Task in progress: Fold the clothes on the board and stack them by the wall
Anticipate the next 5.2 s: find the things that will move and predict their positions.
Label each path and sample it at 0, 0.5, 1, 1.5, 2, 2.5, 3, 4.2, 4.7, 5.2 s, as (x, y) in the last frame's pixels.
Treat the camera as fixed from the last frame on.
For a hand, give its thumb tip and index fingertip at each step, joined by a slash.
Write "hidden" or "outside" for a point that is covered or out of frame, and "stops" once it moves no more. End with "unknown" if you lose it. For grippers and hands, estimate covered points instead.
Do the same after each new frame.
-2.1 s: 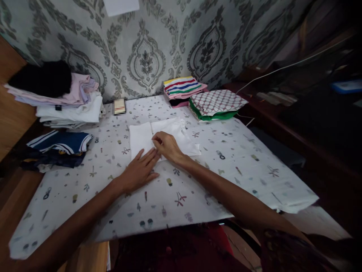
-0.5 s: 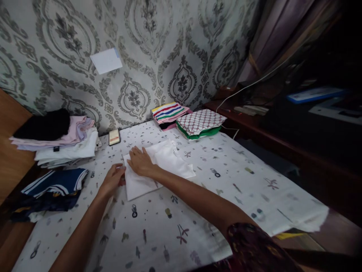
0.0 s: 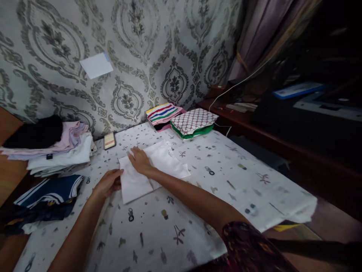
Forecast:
white garment: (152, 169) (168, 163) (169, 158) (171, 160) (168, 161) (166, 163) (167, 165) (168, 159) (169, 164) (154, 170)
left hand: (126, 171)/(123, 171) (158, 144)/(156, 142) (172, 153)/(169, 145) (177, 158)/(173, 149) (148, 144)/(149, 143) (149, 143)/(149, 146) (162, 185)/(159, 185) (185, 196)/(185, 173) (160, 168)/(153, 166) (139, 171)/(136, 169)
right hand: (128, 154)/(129, 149) (173, 136)/(154, 142) (180, 136)/(165, 138) (174, 142)/(170, 137) (161, 148)/(158, 143) (156, 151)/(158, 143) (156, 151)/(158, 143) (143, 153)/(140, 148) (162, 145)/(161, 141) (163, 151)/(163, 148)

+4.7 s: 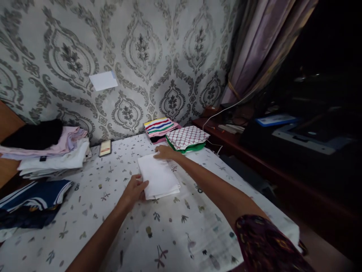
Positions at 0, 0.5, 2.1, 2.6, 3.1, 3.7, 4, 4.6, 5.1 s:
white garment: (159, 176) (142, 181) (160, 123) (158, 124) stops
blue and white spider T-shirt: (37, 195) (37, 195) (37, 195) (37, 195) (34, 196) (68, 201) (100, 197) (115, 197) (117, 195)
left hand: (150, 179)/(144, 177) (129, 181)/(127, 179) (138, 150)/(139, 148) (93, 184)/(98, 181) (34, 199)/(40, 200) (103, 213)/(109, 223) (96, 217)/(105, 219) (93, 180)/(96, 166) (95, 192)/(96, 189)
right hand: (155, 157)/(155, 153) (156, 163)/(155, 160) (152, 128)/(154, 124) (151, 127)/(152, 125) (122, 186)/(121, 187) (123, 186)/(121, 182) (124, 203)/(128, 183) (137, 201)/(131, 190) (123, 191)/(125, 185)

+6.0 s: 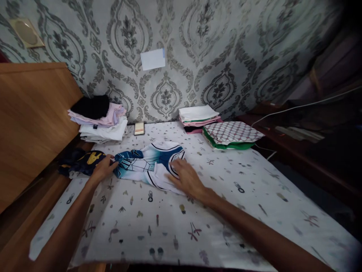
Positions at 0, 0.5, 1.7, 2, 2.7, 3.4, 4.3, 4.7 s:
blue and white spider T-shirt: (150, 165) (155, 177) (158, 152) (157, 162) (163, 168) (162, 170) stops
left hand: (118, 162)/(115, 159) (106, 185)/(104, 187) (127, 171)/(125, 171) (120, 186)/(117, 187) (151, 207)/(154, 207) (119, 184)/(124, 181) (185, 211)/(190, 213) (191, 223)/(194, 223)
right hand: (169, 173)/(169, 164) (197, 197)/(195, 200) (198, 167)/(194, 166) (203, 182)/(200, 184) (211, 227)/(197, 217) (205, 205)/(207, 209) (221, 231)/(221, 235) (197, 196)/(193, 190)

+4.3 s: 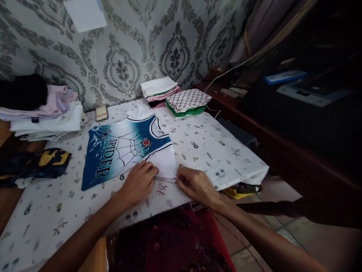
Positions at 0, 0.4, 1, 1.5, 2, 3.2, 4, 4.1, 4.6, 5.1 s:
left hand: (151, 176)/(157, 176) (155, 183)/(159, 182) (104, 129)/(104, 122) (92, 127)/(94, 124) (110, 133)/(110, 127) (99, 152)/(97, 144) (114, 165)/(115, 153) (114, 165)/(115, 153) (124, 167)/(125, 162) (128, 170)/(130, 173)
right hand: (179, 180)/(180, 183) (160, 161)/(157, 157) (141, 110)/(141, 108) (141, 110)/(144, 108) (145, 104)/(146, 104) (130, 143)/(125, 138) (149, 183)/(147, 178) (153, 176)/(155, 179) (156, 180)/(152, 176) (170, 172)/(167, 177)

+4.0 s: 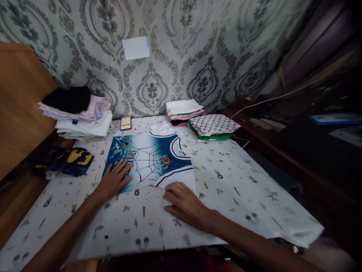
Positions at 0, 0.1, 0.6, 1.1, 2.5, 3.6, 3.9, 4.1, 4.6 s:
left hand: (130, 177)/(133, 164) (131, 176)/(133, 164) (142, 182)/(142, 176) (146, 187)/(147, 190) (124, 137)/(125, 137) (116, 145)/(119, 144) (118, 144)/(120, 143) (118, 139)/(119, 139) (114, 141)/(118, 141)
right hand: (165, 207)/(164, 200) (170, 200)/(172, 205) (173, 206)/(169, 200) (190, 201)/(187, 206) unknown

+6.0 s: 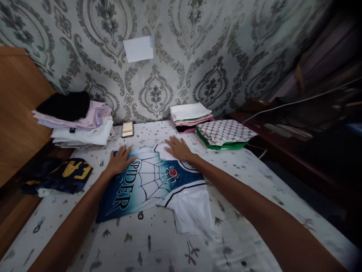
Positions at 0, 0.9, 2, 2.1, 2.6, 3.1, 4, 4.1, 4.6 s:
blue and white spider T-shirt: (152, 178) (154, 182) (151, 174) stops
left hand: (134, 156)/(131, 147) (105, 225)/(110, 214) (113, 191)/(112, 184) (113, 190)/(112, 184) (113, 188)/(112, 184) (135, 189)/(138, 183) (145, 185)/(145, 184) (155, 183)/(155, 180) (167, 183)/(167, 175)
right hand: (166, 148)/(165, 141) (213, 227)/(204, 226) (199, 181)/(196, 173) (200, 183)/(196, 174) (175, 179)/(169, 172) (162, 198)/(154, 186) (170, 186)/(161, 180) (173, 181)/(165, 177) (173, 182)/(169, 179)

